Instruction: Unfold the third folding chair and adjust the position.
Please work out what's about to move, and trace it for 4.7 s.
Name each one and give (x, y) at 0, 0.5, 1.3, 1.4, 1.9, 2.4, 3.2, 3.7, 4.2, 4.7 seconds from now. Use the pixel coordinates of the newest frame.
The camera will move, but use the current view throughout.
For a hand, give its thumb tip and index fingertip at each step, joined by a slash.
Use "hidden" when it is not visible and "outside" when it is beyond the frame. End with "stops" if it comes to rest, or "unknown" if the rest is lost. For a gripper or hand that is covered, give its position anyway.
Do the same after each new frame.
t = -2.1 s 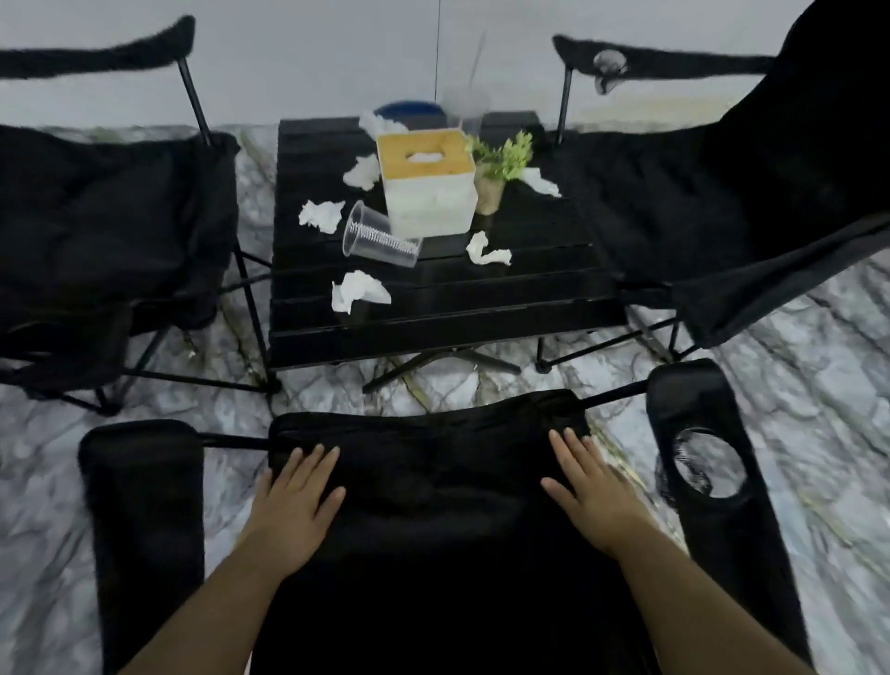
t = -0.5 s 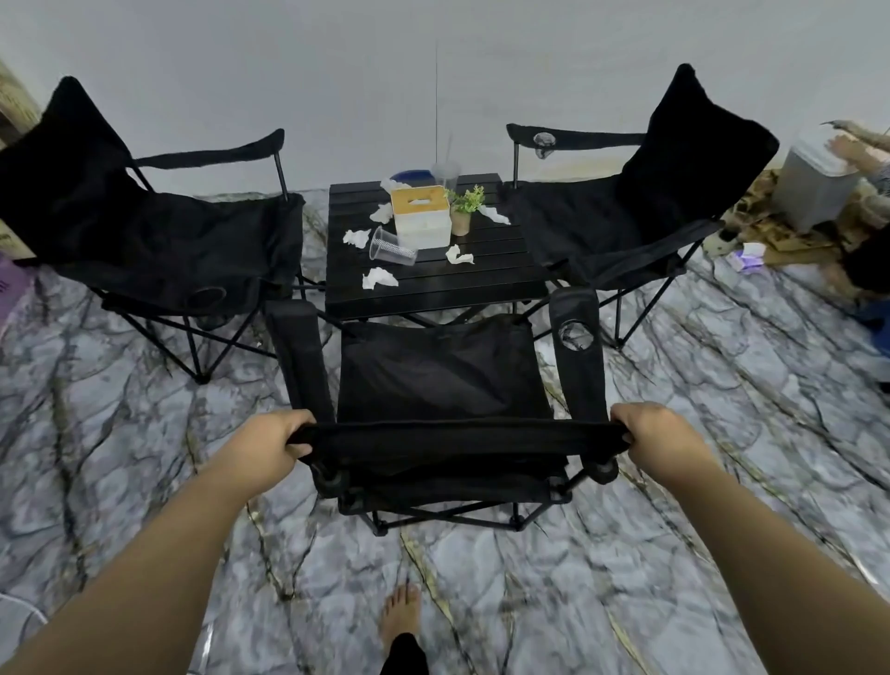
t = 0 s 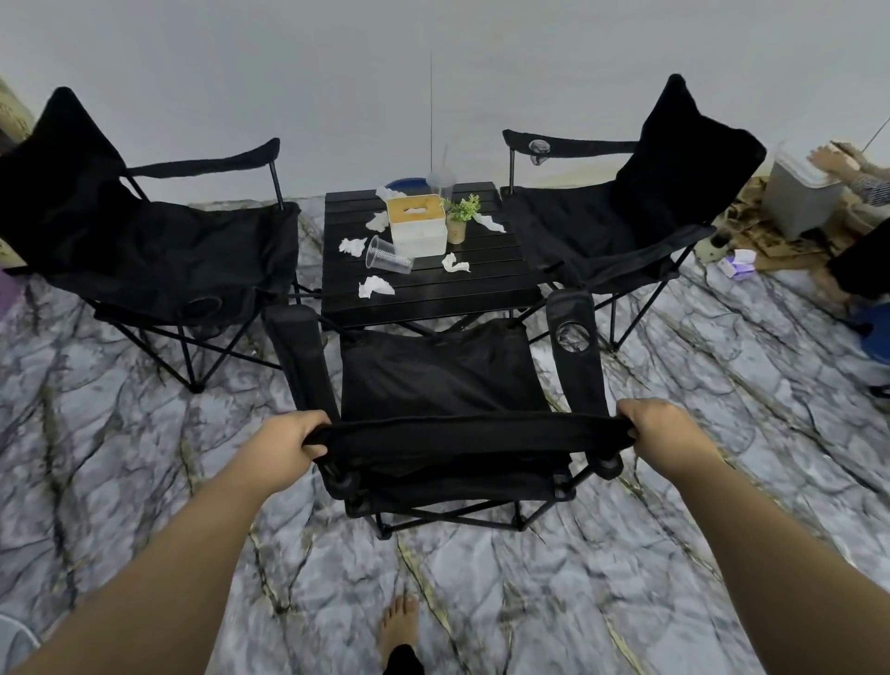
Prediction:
black folding camp chair: (448, 411) (427, 439) (574, 555) stops
black folding camp chair: (164, 250) (164, 250) (164, 250) (164, 250) (164, 250) (164, 250) (164, 250) (164, 250) (257, 292) (253, 282)
left hand: (317, 441)/(324, 444) (244, 485)/(244, 461) outside outside outside outside (147, 112)/(158, 115) (268, 211)/(283, 215) (282, 229)/(299, 226) (281, 228)/(298, 224)
right hand: (650, 441)/(634, 436) (434, 454)/(433, 421) outside/(8, 421) outside outside outside (153, 179)/(175, 194) (249, 264)/(262, 287) (277, 286)/(295, 292) (277, 292)/(296, 298)

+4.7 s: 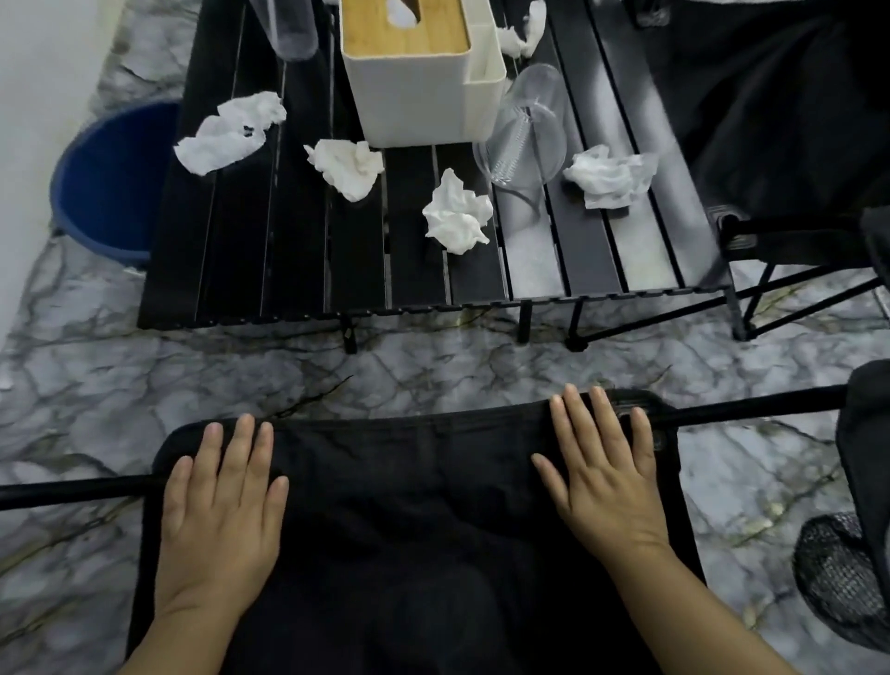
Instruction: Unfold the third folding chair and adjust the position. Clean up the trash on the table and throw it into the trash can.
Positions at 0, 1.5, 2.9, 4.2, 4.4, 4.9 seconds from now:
black folding camp chair: (424, 571) hidden outside (637, 420) (637, 420) hidden

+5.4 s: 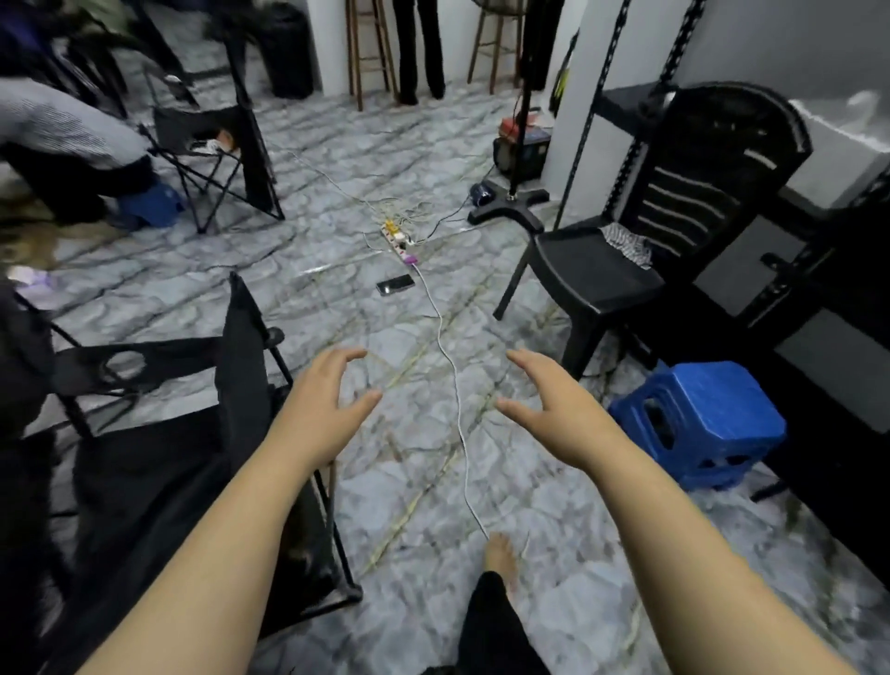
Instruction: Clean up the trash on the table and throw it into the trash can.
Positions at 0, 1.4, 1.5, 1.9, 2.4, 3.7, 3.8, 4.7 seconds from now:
left hand: (385, 384)/(369, 345) (122, 134)/(96, 130) (99, 132)/(76, 131) outside outside outside outside outside
right hand: (494, 398)/(503, 347) (180, 119)/(166, 110) (154, 116)/(141, 111) (14, 115)/(4, 121) outside outside outside outside

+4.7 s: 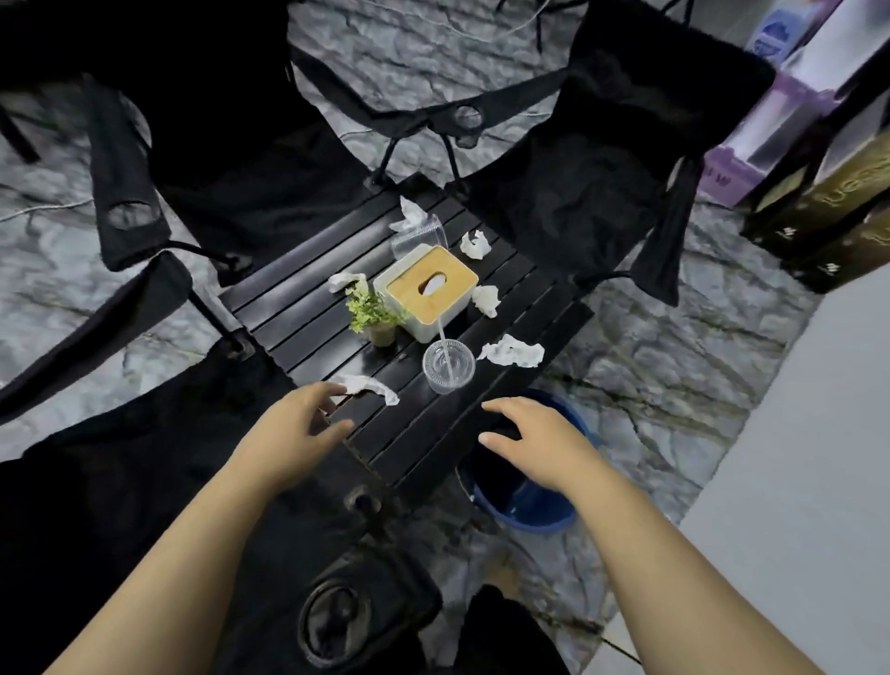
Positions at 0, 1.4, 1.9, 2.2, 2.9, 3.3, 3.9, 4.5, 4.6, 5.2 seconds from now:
lidded plastic cup with straw: (448, 366) (501, 406) (522, 459) (512, 490) stops
crumpled white tissue: (485, 299) (485, 299) (485, 299) (485, 299) (482, 299) (502, 347) (554, 443) hidden hidden hidden
crumpled white tissue: (512, 352) (564, 417) (563, 449) (523, 437) (523, 437) (523, 437) hidden hidden hidden hidden
long twisted white tissue: (367, 387) (367, 387) (367, 387) (367, 387) (360, 387) (435, 392) hidden hidden hidden hidden
left hand: (354, 419)/(349, 387) (567, 403)/(540, 369) (567, 425)/(545, 415) (526, 406)/(535, 404) (400, 395)/(369, 374) (444, 387)/(437, 388) (542, 420)/(533, 411) (426, 217)/(428, 213) (393, 200)/(393, 195) (361, 291)/(355, 286)
right hand: (480, 431)/(479, 397) (581, 425)/(583, 426) (583, 455)/(577, 450) (570, 419)/(566, 420) (486, 307)/(484, 280) (502, 355)/(504, 354) (577, 448)/(573, 435) (503, 259)/(497, 257) (486, 242)/(479, 240) (477, 261)/(472, 263)

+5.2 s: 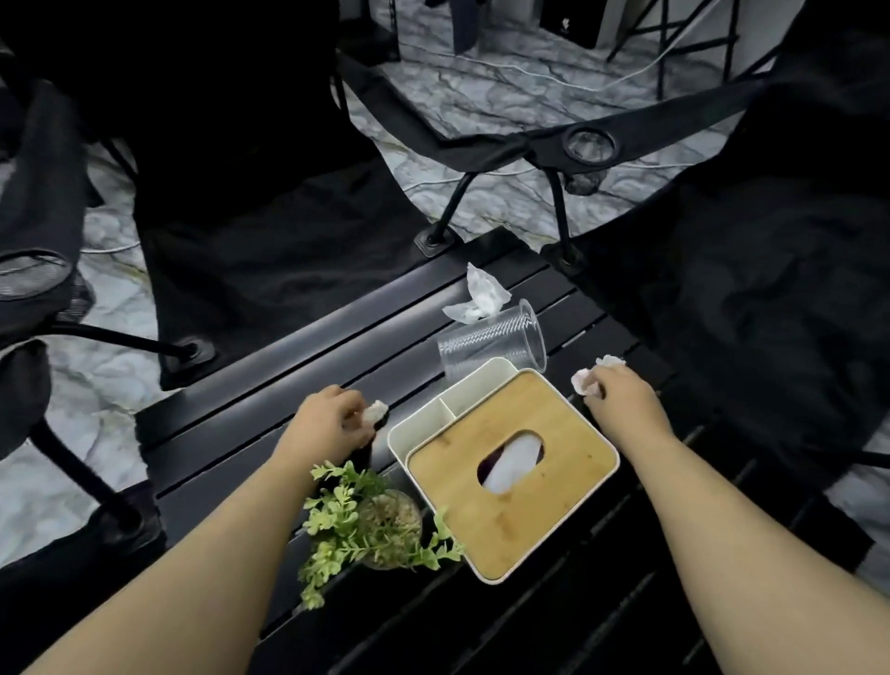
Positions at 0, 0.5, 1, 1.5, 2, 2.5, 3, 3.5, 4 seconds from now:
clear ribbed plastic cup: (492, 344) (492, 344) (492, 344) (492, 344) (492, 344) (499, 329) (430, 335) (617, 355) outside
crumpled white tissue: (478, 295) (478, 295) (478, 295) (478, 295) (478, 295) (478, 295) (485, 306) (733, 474) outside
crumpled white tissue: (595, 376) (842, 537) outside hidden hidden hidden hidden hidden hidden
curled white tissue: (371, 413) (654, 439) outside hidden hidden hidden hidden hidden hidden
left hand: (372, 428)/(364, 416) (632, 473)/(617, 467) outside (771, 384)/(772, 369) (475, 283)/(473, 278) (487, 359)/(466, 318) (409, 373)/(399, 328) (584, 426)/(569, 351) outside
right hand: (597, 388)/(585, 388) (811, 555)/(838, 569) outside (796, 520)/(787, 504) (528, 324)/(515, 310) (519, 261)/(511, 268) (509, 303)/(502, 301) (757, 490)/(772, 484) outside

